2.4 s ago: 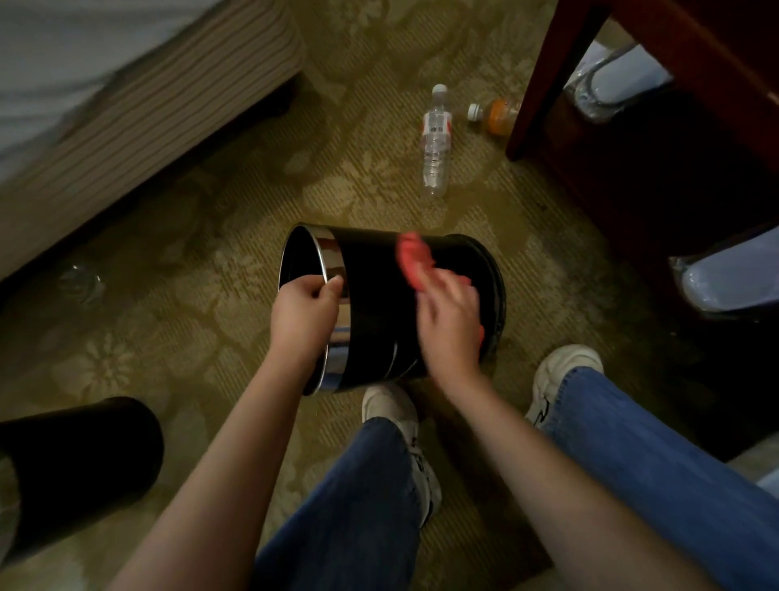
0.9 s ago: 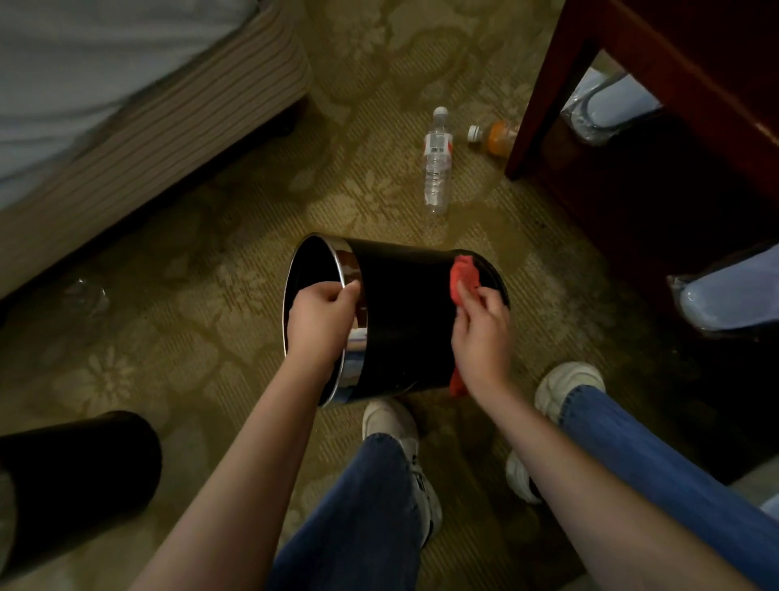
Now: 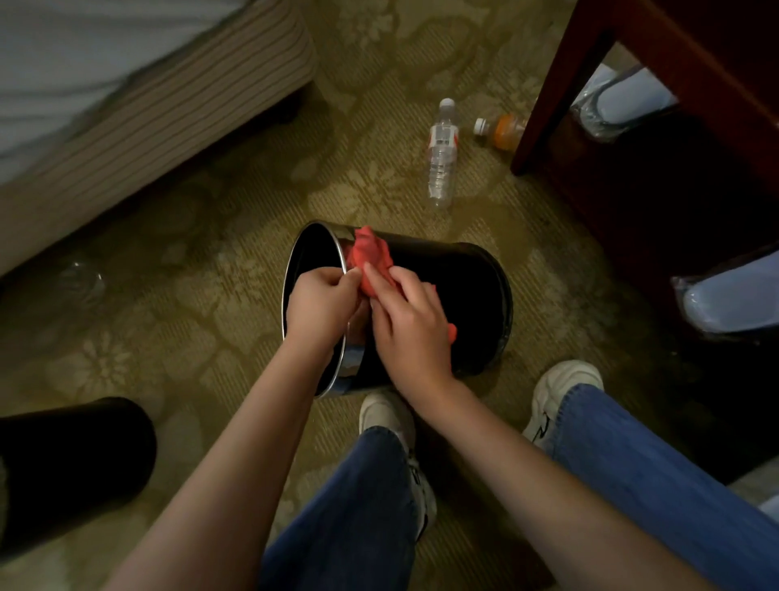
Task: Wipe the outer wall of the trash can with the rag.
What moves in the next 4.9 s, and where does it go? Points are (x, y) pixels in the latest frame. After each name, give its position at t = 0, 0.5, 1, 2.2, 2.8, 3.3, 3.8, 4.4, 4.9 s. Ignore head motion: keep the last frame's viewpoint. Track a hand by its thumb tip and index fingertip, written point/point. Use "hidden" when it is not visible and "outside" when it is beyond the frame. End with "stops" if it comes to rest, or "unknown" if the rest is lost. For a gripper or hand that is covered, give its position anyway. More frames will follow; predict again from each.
black trash can with chrome rim: (397, 308) (393, 305) (402, 296) (402, 289) stops
red rag: (377, 266) (396, 297) (460, 274) (408, 254) (413, 270) (470, 270) (467, 273) (438, 272) (372, 254)
left hand: (360, 264)/(368, 297) (340, 259)/(351, 284) (379, 258)/(386, 277) (366, 274)/(358, 300) (359, 272)/(350, 293) (363, 272)/(356, 288) (367, 275)/(354, 299) (364, 277)/(354, 305) (351, 273)/(354, 303)
right hand: (375, 296)/(369, 262) (383, 323)/(374, 283) (461, 286)/(458, 254) (405, 280)/(396, 244) (407, 302)/(400, 262) (468, 280)/(465, 251) (466, 276)/(458, 246) (437, 274)/(431, 242) (374, 286)/(368, 252)

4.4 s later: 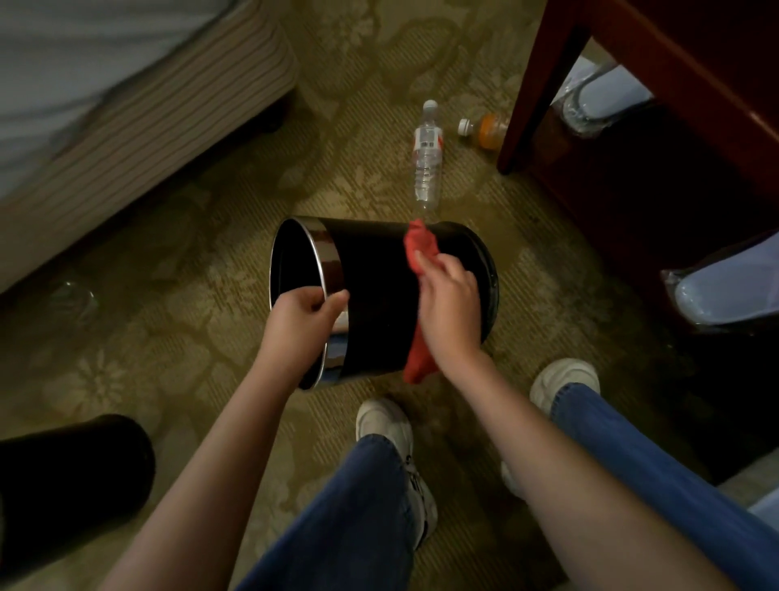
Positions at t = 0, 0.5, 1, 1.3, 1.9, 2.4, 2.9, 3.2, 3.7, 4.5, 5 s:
red rag: (421, 278) (352, 263) (378, 230) (356, 225) (361, 216) (373, 229) (374, 249) (418, 257) (359, 257) (450, 288) (431, 251)
left hand: (345, 287)/(336, 316) (332, 283)/(336, 313) (360, 271)/(364, 303) (350, 268)/(358, 300) (366, 273)/(366, 303) (346, 272)/(357, 296) (354, 275)/(360, 305) (344, 279)/(348, 310) (325, 286)/(328, 310) (307, 297)/(313, 311) (342, 290)/(346, 311)
right hand: (421, 279)/(413, 247) (356, 295)/(347, 261) (381, 253)/(371, 224) (361, 245)/(350, 218) (372, 223)/(355, 206) (379, 238)/(366, 218) (376, 277)/(371, 251) (421, 273)/(411, 247) (367, 292)/(356, 260) (454, 279)/(443, 249) (437, 262)/(420, 229)

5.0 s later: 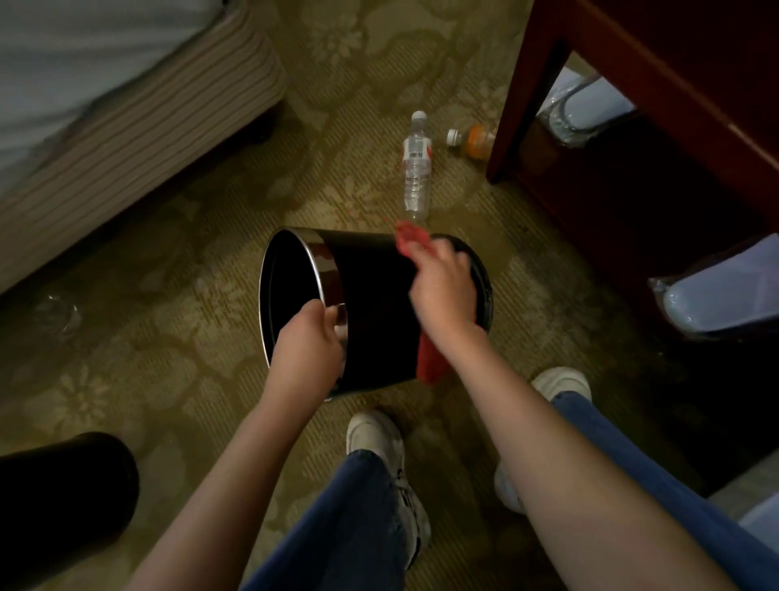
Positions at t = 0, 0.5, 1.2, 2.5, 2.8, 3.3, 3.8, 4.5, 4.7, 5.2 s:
black trash can with chrome rim: (374, 311) (376, 309) (363, 317) (370, 301) (363, 307) (363, 305) (361, 308) (359, 311) (356, 314) (366, 307)
red rag: (419, 262) (392, 278) (320, 297) (369, 279) (438, 283) (340, 285) (323, 293) (314, 294) (369, 290) (340, 287)
left hand: (328, 303)/(332, 325) (324, 299)/(326, 326) (275, 321)/(287, 346) (314, 277)/(322, 302) (298, 284)/(312, 297) (295, 284)/(304, 303) (285, 293)/(295, 314) (277, 307)/(291, 327) (276, 307)/(290, 323) (292, 288)/(305, 311)
right hand: (425, 273)/(407, 240) (343, 282)/(325, 255) (301, 342)/(286, 299) (351, 311)/(336, 267) (437, 313)/(429, 271) (350, 324)/(330, 286) (316, 340)/(300, 294) (298, 342)/(278, 293) (376, 297)/(357, 253) (317, 332)/(301, 280)

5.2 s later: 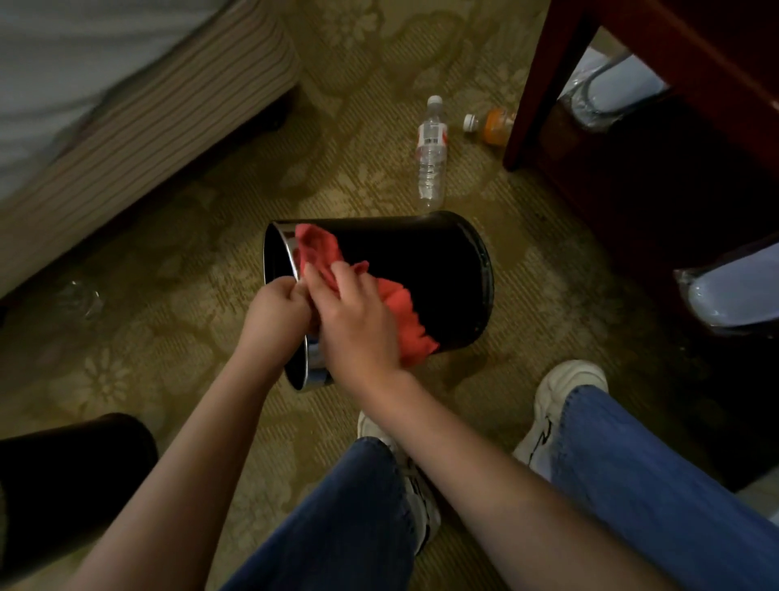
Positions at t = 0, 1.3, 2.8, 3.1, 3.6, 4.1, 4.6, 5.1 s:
black trash can with chrome rim: (379, 295) (381, 284) (374, 291) (397, 304) (395, 340) (373, 332) (375, 322) (376, 326)
red rag: (353, 274) (446, 269) (458, 292) (471, 293) (465, 321) (480, 341) (478, 317) (374, 306)
left hand: (305, 275)/(318, 298) (332, 251)/(341, 273) (324, 326)/(325, 339) (388, 287)/(386, 318) (386, 296)/(393, 314) (317, 316)/(328, 313) (327, 306)/(331, 303) (316, 323)/(320, 321)
right hand: (330, 319)/(314, 267) (434, 300)/(432, 263) (465, 266)/(456, 243) (478, 277)/(469, 245) (474, 303)/(464, 270) (482, 336)/(485, 304) (470, 308)/(488, 277) (380, 340)/(366, 294)

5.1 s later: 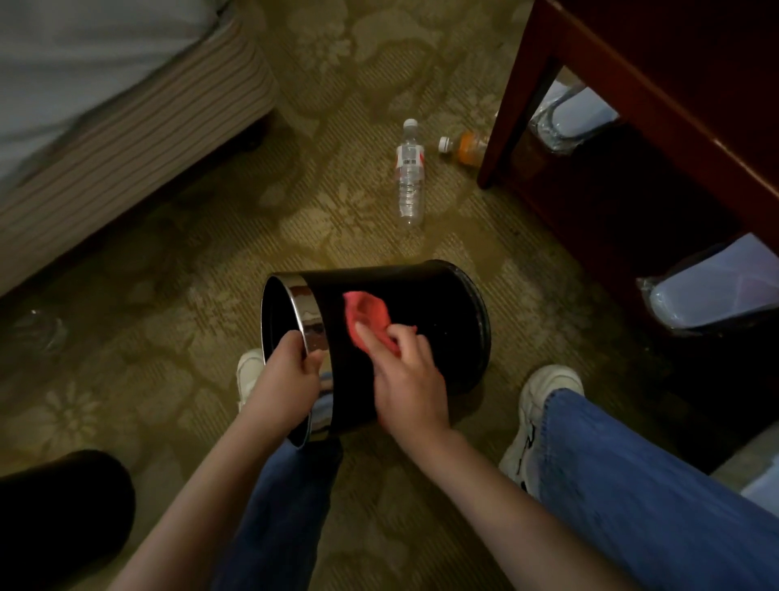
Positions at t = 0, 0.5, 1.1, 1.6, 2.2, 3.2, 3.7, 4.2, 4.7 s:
red rag: (371, 327) (370, 348) (419, 354) (426, 353) (418, 365) (440, 370) (446, 361) (438, 357) (435, 353)
left hand: (316, 346)/(318, 343) (308, 354)/(309, 350) (321, 351)/(316, 349) (333, 347)/(332, 346) (315, 353)/(311, 344) stops
right hand: (377, 360)/(363, 316) (373, 362)/(356, 331) (424, 344)/(414, 311) (425, 348)/(420, 319) (418, 367)/(413, 337) (431, 365)/(436, 349) (442, 356)/(438, 343) (435, 350)/(429, 340) (428, 350)/(422, 340)

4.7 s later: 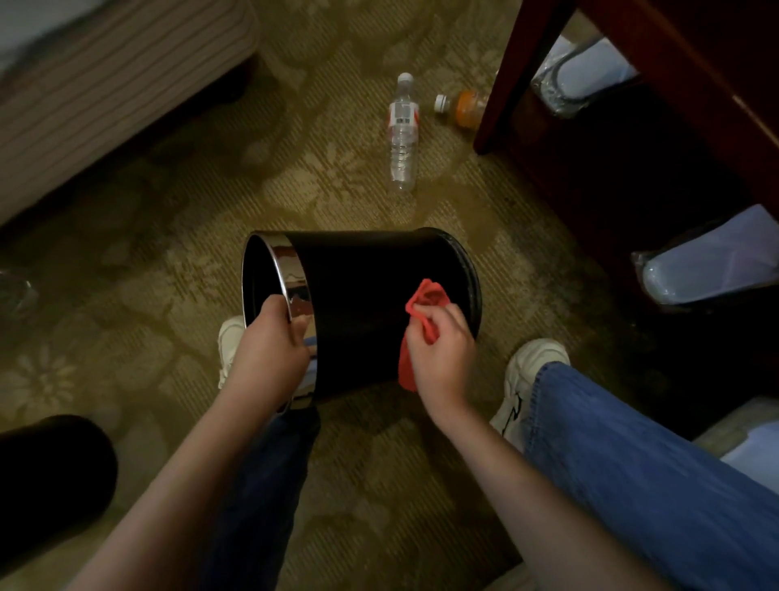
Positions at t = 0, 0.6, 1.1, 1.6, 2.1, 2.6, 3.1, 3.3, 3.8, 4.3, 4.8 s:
red rag: (422, 323) (431, 317) (411, 318) (392, 323) (425, 311) (432, 342) (352, 304) (406, 340) (343, 292) (417, 291) (425, 334)
left hand: (300, 316)/(296, 310) (302, 320)/(300, 311) (305, 321)/(299, 315) (284, 323)/(280, 320) (300, 322)/(295, 319) (293, 326)/(289, 321) (324, 319)/(316, 328) (324, 321)/(317, 328) (312, 319)/(306, 330) (300, 316)/(296, 314) (299, 306)/(301, 304)
right hand: (416, 319)/(410, 309) (430, 302)/(424, 289) (392, 330)/(387, 315) (373, 332)/(369, 318) (410, 317)/(406, 303) (438, 314)/(433, 297) (334, 323)/(327, 297) (415, 294)/(409, 273) (328, 313)/(321, 285) (401, 310)/(397, 288) (435, 296)/(431, 275)

